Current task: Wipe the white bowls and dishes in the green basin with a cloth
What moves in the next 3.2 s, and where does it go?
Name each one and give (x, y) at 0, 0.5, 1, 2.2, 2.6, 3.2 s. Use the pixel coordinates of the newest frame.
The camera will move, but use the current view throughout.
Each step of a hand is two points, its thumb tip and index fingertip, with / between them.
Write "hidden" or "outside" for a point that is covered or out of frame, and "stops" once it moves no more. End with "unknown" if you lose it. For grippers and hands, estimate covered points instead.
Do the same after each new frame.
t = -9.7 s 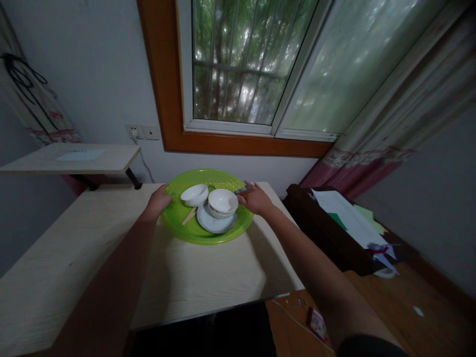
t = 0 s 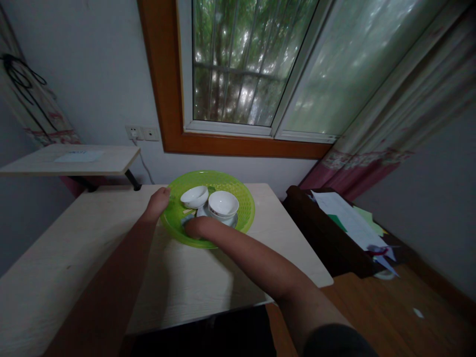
small gray cloth: hidden (181, 221) hidden (232, 188) (241, 201) (237, 196)

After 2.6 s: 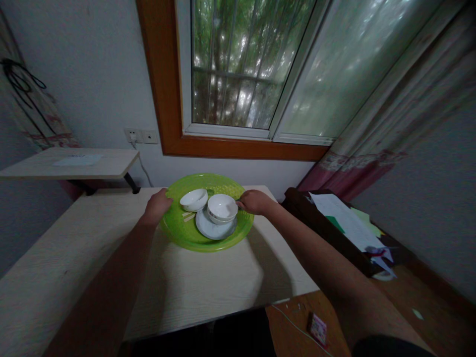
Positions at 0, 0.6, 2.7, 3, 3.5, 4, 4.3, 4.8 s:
small gray cloth: (239, 203) (236, 198) (244, 224) (246, 210) (248, 211) (248, 207) (248, 210) (238, 193)
left hand: (170, 199)/(170, 194) (170, 199)/(171, 194) (179, 214)/(182, 203) (178, 212)/(183, 203) (175, 210)/(180, 197) stops
right hand: (237, 205)/(243, 207) (234, 199)/(235, 203) (237, 220)/(250, 227) (242, 215)/(249, 219) (245, 215)/(249, 219) (246, 213)/(251, 214) (247, 214)/(252, 214) (244, 204)/(238, 202)

